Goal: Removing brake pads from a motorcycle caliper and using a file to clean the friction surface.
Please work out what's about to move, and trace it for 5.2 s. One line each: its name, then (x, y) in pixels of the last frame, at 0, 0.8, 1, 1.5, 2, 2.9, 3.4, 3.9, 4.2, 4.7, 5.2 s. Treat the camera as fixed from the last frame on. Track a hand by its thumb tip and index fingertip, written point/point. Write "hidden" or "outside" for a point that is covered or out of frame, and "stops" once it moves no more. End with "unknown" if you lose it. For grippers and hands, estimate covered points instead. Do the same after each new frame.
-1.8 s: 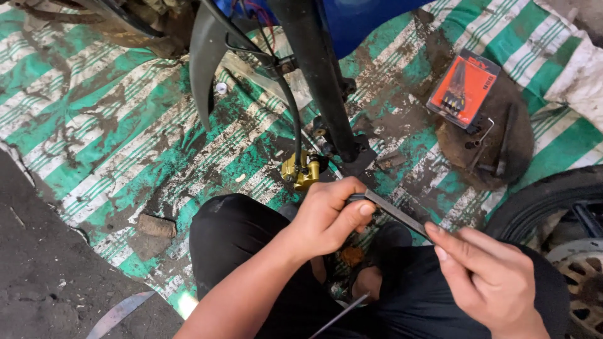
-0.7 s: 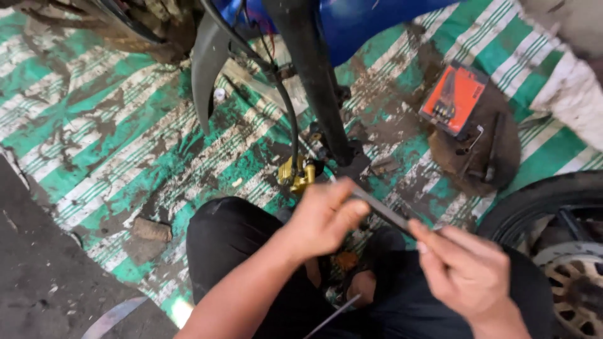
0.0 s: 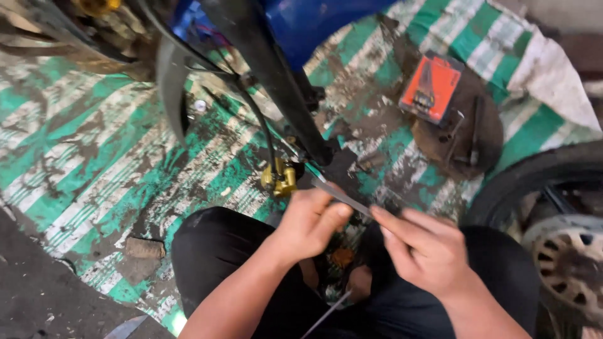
flat metal file: (358, 206) (382, 208) (380, 216) (372, 216) (364, 206) (353, 202) (403, 185) (390, 220) (383, 221) (367, 208) (367, 202)
right hand: (389, 225)/(375, 208) (408, 229)/(398, 211) (409, 234)/(397, 217) (398, 229)/(385, 213) (396, 226)/(383, 209) (389, 224)/(375, 206) (422, 217)/(418, 194) (420, 239)/(411, 222) (410, 238)/(399, 222) (400, 227)/(388, 210) (396, 223)/(383, 204)

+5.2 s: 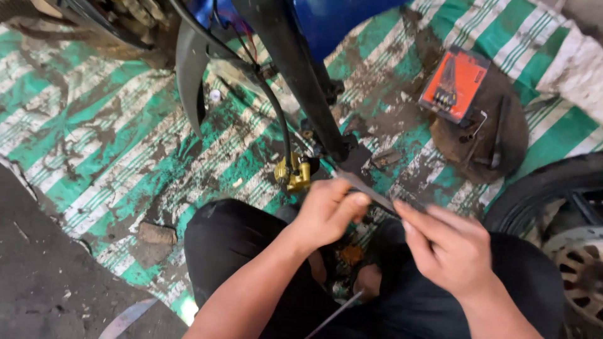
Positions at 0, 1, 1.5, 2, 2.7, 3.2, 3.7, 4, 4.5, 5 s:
flat metal file: (382, 200) (377, 188) (391, 202) (452, 175) (396, 219) (387, 211) (394, 217) (397, 215) (382, 214) (385, 211)
small dark brake pad: (354, 191) (361, 187) (355, 187) (352, 201) (350, 206) (354, 204) (350, 203) (350, 197) (355, 207) (357, 203)
left hand: (364, 197)/(364, 202) (367, 192)/(371, 196) (365, 197)/(364, 200) (359, 206)/(364, 207) (366, 217)/(362, 211) (371, 216)/(372, 212) (367, 214)/(364, 212) (364, 210)/(365, 210) (370, 210)/(371, 213) (369, 209)/(367, 212)
right hand: (411, 222)/(398, 202) (407, 213)/(394, 194) (413, 220)/(401, 200) (459, 206)/(448, 188) (414, 228)/(407, 239) (404, 221)/(403, 238) (406, 223)/(408, 246) (405, 215)/(409, 245) (398, 214)/(404, 245) (401, 212)/(405, 241)

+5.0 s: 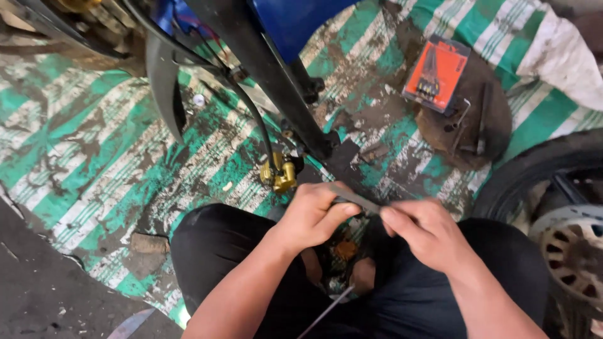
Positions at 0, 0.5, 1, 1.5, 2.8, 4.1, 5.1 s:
small dark brake pad: (342, 201) (333, 191) (346, 201) (338, 193) (339, 204) (347, 210) (338, 189)
right hand: (387, 208)/(393, 236) (389, 206)/(395, 237) (386, 202)/(392, 235) (393, 207)/(401, 236) (387, 222)/(393, 244) (388, 219)/(396, 242) (386, 207)/(391, 235)

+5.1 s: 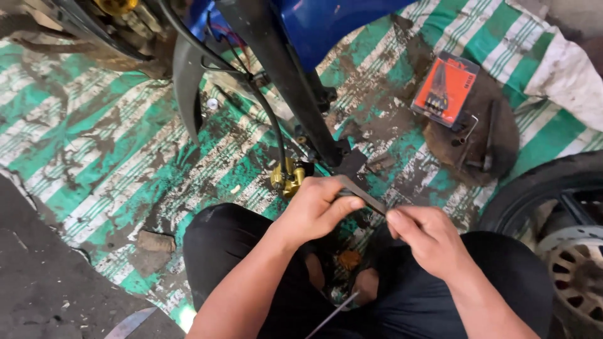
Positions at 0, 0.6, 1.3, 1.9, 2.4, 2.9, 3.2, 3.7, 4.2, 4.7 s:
flat metal file: (379, 206) (373, 205) (407, 204) (409, 198) (412, 202) (385, 220) (388, 225) (370, 209) (369, 211) (379, 211)
small dark brake pad: (347, 193) (342, 188) (337, 203) (344, 221) (341, 207) (344, 205) (346, 208) (356, 209) (357, 210) (338, 191)
left hand: (363, 204)/(359, 203) (356, 196)/(359, 202) (343, 218)/(352, 206) (352, 236)/(358, 220) (353, 220)/(359, 203) (358, 215)/(351, 212) (359, 218)/(353, 215) (365, 217)/(363, 216) (365, 217)/(357, 219) (356, 205)/(350, 206)
right hand: (392, 213)/(396, 241) (387, 217)/(387, 243) (424, 217)/(415, 240) (427, 212)/(420, 234) (428, 219)/(417, 236) (401, 229)/(404, 249) (401, 232)/(406, 255) (385, 213)/(394, 243) (386, 217)/(394, 245) (392, 214)/(399, 246)

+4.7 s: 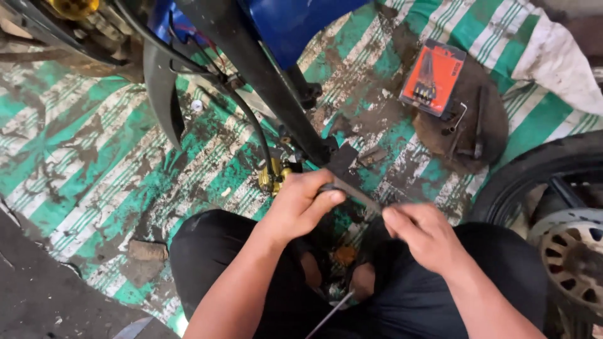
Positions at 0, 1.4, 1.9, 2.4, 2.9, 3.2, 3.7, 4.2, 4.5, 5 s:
flat metal file: (373, 205) (362, 196) (361, 191) (361, 194) (381, 195) (374, 205) (374, 200) (386, 191) (387, 200) (375, 202)
small dark brake pad: (330, 188) (336, 188) (349, 191) (349, 194) (350, 203) (346, 198) (351, 194) (339, 186) stops
left hand: (348, 202)/(342, 202) (346, 195)/(341, 203) (357, 195)/(351, 201) (359, 202)/(351, 206) (361, 207)/(363, 206) (358, 204)/(358, 203) (360, 199)/(360, 197) (349, 193)/(348, 197) (350, 194)/(349, 195) (355, 198)/(349, 198)
right hand: (386, 209)/(395, 240) (376, 201)/(386, 232) (377, 195)/(384, 227) (375, 198)/(382, 228) (397, 199)/(399, 231) (389, 207)/(394, 239) (391, 202)/(397, 233) (400, 198)/(402, 227) (400, 205)/(403, 237) (389, 208)/(397, 237)

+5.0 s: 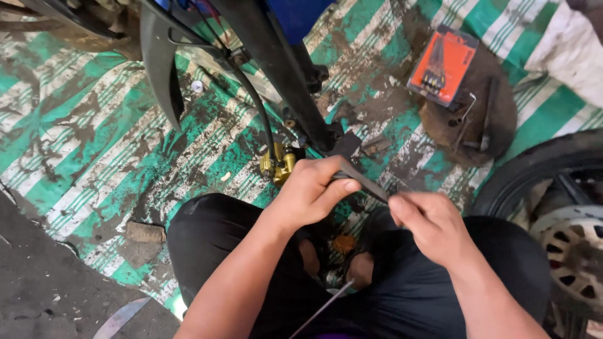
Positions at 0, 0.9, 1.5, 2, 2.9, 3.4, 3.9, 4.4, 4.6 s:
flat metal file: (380, 193) (382, 192) (405, 175) (386, 198) (379, 190) (366, 174) (389, 180) (371, 186) (379, 187)
left hand: (361, 189)/(354, 188) (360, 186)/(351, 190) (355, 190)/(356, 190) (357, 193)/(351, 189) (356, 185)/(355, 187) (353, 178)/(347, 189) (348, 186)/(350, 193) (361, 192)/(362, 186) (367, 190)/(362, 190)
right hand: (394, 200)/(401, 229) (396, 195)/(400, 228) (412, 202)/(407, 188) (405, 216)/(395, 200) (399, 202)/(384, 195) (395, 192)/(377, 183) (410, 195)/(398, 185) (398, 207)/(387, 190) (402, 203)/(387, 194)

